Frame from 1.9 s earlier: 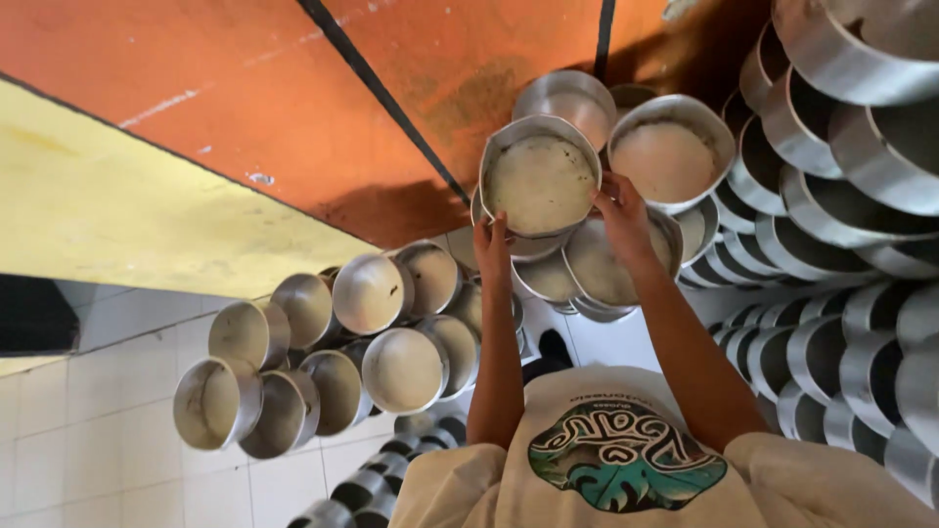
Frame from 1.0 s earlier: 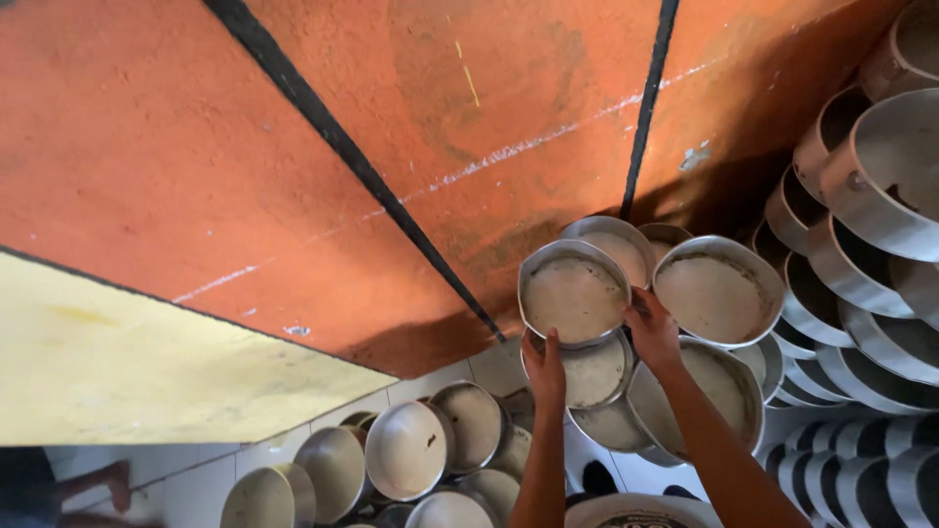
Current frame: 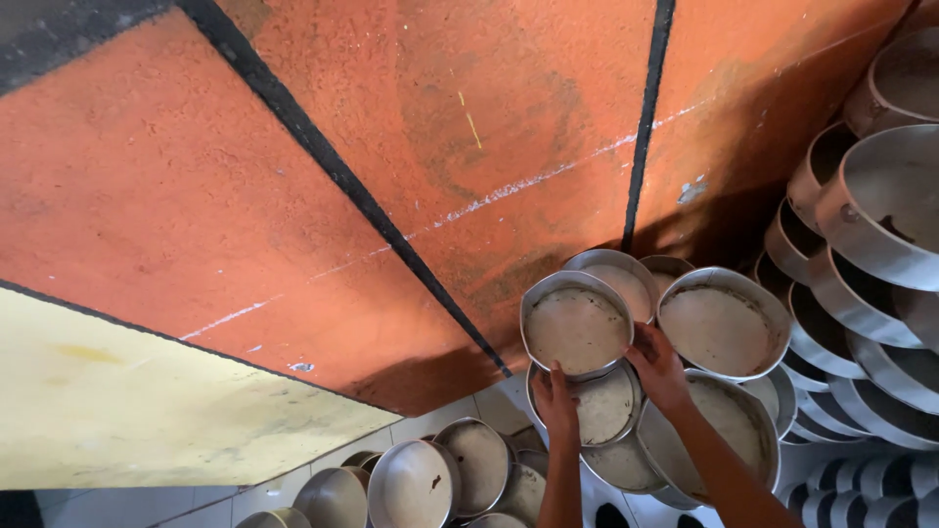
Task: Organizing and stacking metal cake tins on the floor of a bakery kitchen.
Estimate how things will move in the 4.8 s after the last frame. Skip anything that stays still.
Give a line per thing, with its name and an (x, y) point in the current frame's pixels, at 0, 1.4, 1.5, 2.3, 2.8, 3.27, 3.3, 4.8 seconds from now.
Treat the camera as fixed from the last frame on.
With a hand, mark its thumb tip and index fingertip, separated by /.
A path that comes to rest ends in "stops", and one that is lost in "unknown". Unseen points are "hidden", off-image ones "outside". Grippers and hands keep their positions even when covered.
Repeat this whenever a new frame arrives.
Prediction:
dented round metal cake tin: (577, 324) (572, 320) (573, 320) (556, 300) stops
left hand: (554, 366)/(555, 368) (558, 367)/(555, 364) (559, 368)/(555, 362) (577, 400)/(548, 393) (568, 477)/(536, 466) outside outside outside
right hand: (627, 347)/(632, 325) (624, 345)/(631, 327) (626, 346)/(633, 326) (657, 351)/(663, 332) (647, 395)/(647, 378) (580, 463)/(578, 452) (575, 466)/(572, 457) outside

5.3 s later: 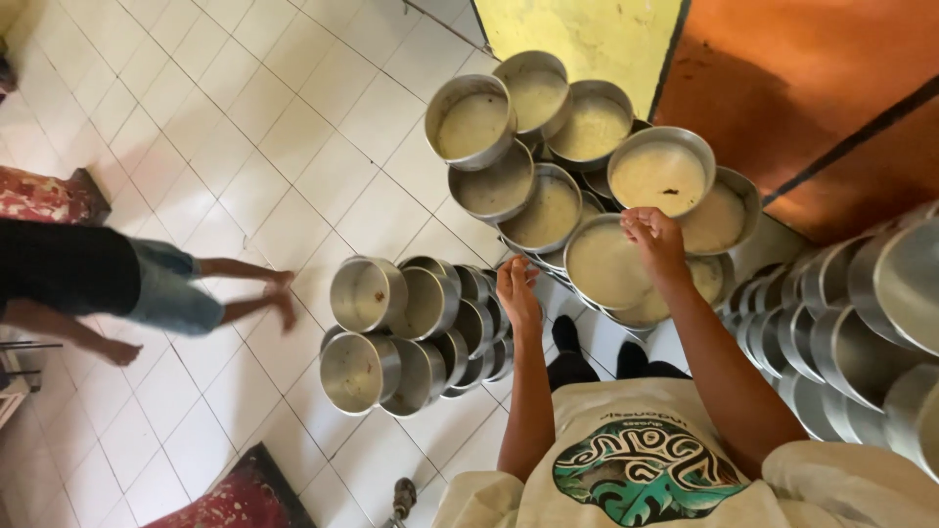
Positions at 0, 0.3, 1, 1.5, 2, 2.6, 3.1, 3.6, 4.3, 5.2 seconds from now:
round metal cake tin with a dark dot: (469, 120) (469, 120) (469, 120) (480, 122) (484, 115) (507, 118) (566, 141) (624, 179) (781, 266) outside
left hand: (514, 261)/(520, 255) (474, 227)/(481, 221) (450, 170)/(444, 169) (456, 165)/(452, 159) (460, 164)/(459, 157) (481, 157)/(477, 153) (527, 165)/(528, 158) (575, 186)/(573, 176) (691, 242)/(685, 228) (810, 307)/(799, 287)
right hand: (631, 219)/(627, 216) (599, 195)/(595, 188) (535, 152)/(548, 134) (532, 145)/(543, 125) (529, 143)/(538, 119) (560, 148)/(569, 125) (622, 175)/(637, 155) (679, 220)/(701, 201) (820, 306)/(851, 297) outside

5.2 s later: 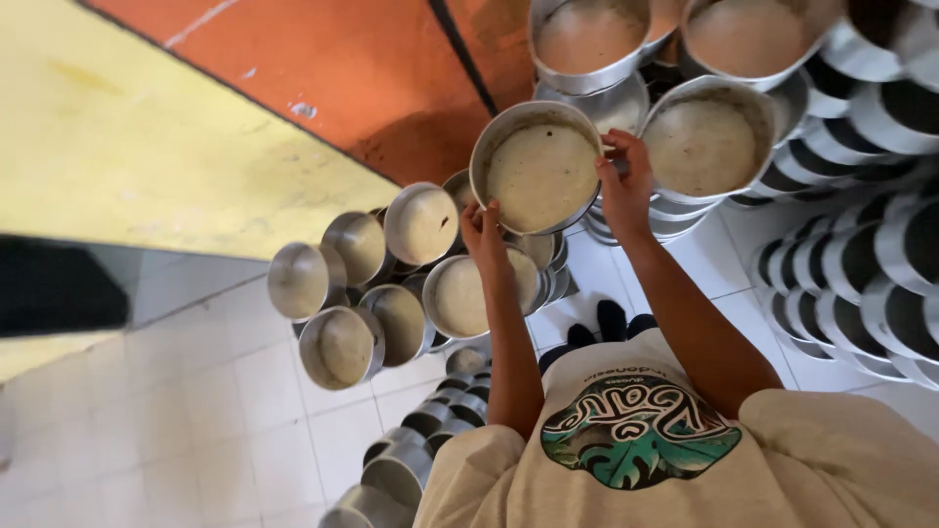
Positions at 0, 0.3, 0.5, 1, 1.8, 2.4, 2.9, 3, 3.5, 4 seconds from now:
round metal cake tin with a dark dot: (537, 167) (548, 167) (544, 171) (575, 151) (717, 103) (743, 78) (745, 38) (747, 32) (719, 10) (708, 8)
left hand: (491, 202)/(482, 196) (498, 198)/(492, 192) (496, 198)/(488, 193) (522, 177)/(510, 173) (655, 141)/(633, 137) (672, 123)/(655, 108) (689, 91)/(668, 60) (684, 83)/(669, 57) (683, 62)/(653, 41) (670, 59)/(647, 41)
right hand: (601, 160)/(609, 136) (613, 166)/(623, 144) (606, 171)/(615, 150) (641, 151)/(646, 134) (803, 91)/(804, 77) (827, 74)/(834, 59) (812, 57)/(821, 45) (816, 49)/(827, 33) (789, 17)/outside (774, 15)/outside

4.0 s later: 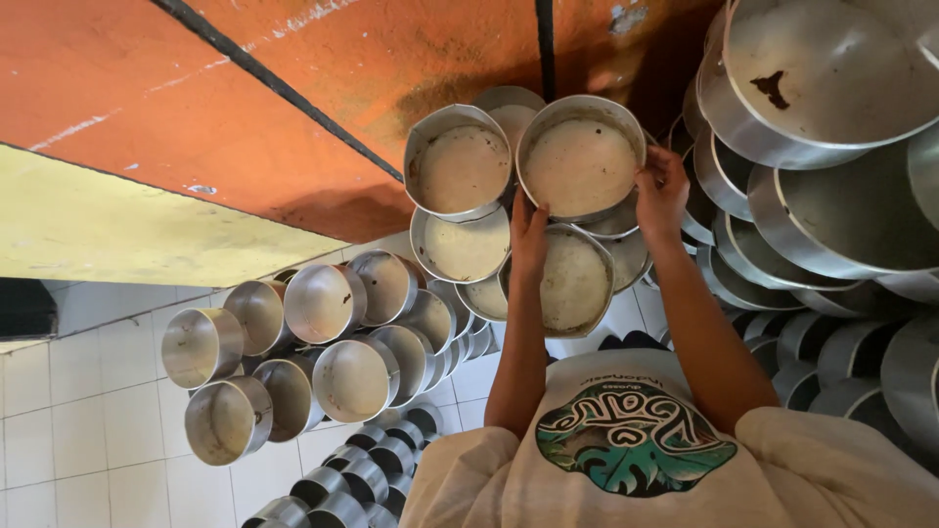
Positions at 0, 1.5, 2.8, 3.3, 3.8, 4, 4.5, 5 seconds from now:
round metal cake tin with a dark dot: (581, 158) (572, 143) (572, 133) (568, 129) stops
left hand: (544, 204)/(527, 179) (545, 199)/(532, 185) (546, 190)/(537, 186) (539, 186)/(532, 186) (554, 197)/(516, 188) (540, 205)/(523, 201) (486, 225)/(491, 220) (438, 262)/(448, 257)
right hand: (641, 171)/(647, 150) (626, 156)/(633, 140) (615, 157)/(633, 138) (608, 156)/(628, 138) (612, 161)/(632, 146) (613, 172)/(630, 157) (602, 205)/(616, 188) (550, 233)/(558, 215)

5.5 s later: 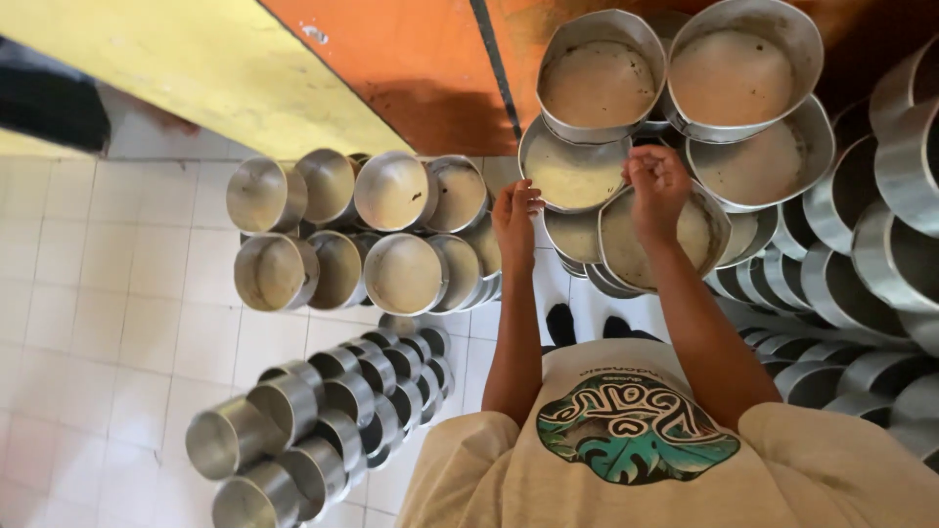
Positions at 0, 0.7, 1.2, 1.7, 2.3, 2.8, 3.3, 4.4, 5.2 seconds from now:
round metal cake tin with a pale base: (403, 274) (403, 274) (403, 274) (403, 274) (403, 274) (403, 274) (403, 263) (403, 263) (383, 266)
left hand: (521, 190)/(530, 183) (455, 263)/(464, 256) (387, 309)/(389, 299) (354, 312)/(363, 303) (345, 295)/(354, 287) (364, 296)/(369, 297) (360, 295)/(369, 296) (377, 283)/(383, 288) (344, 291)/(353, 294)
right hand: (635, 160)/(637, 154) (573, 197)/(577, 178) (511, 216)/(517, 187) (463, 229)/(468, 209) (424, 209)/(426, 199) (423, 215)/(425, 209) (411, 234)/(423, 212) (408, 238)/(410, 226) (409, 226)/(409, 223)

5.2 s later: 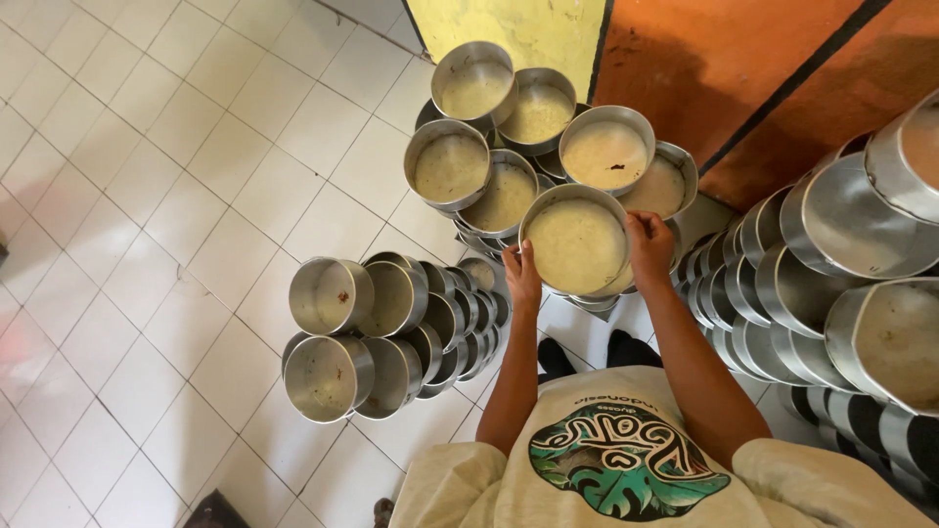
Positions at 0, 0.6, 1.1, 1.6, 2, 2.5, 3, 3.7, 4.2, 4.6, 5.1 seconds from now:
round metal cake tin with a pale base: (575, 239) (580, 245) (612, 247) (685, 269) (772, 307) (886, 335) outside outside outside outside outside
left hand: (525, 242)/(522, 248) (529, 245)/(525, 252) (559, 241)/(553, 247) (623, 255)/(618, 257) (700, 281)/(697, 274) (811, 298)/(808, 296) outside outside outside outside outside
right hand: (630, 217)/(628, 214) (638, 224)/(636, 220) (678, 232)/(674, 230) (765, 266)/(761, 264) (858, 326)/(856, 317) outside outside outside outside outside outside

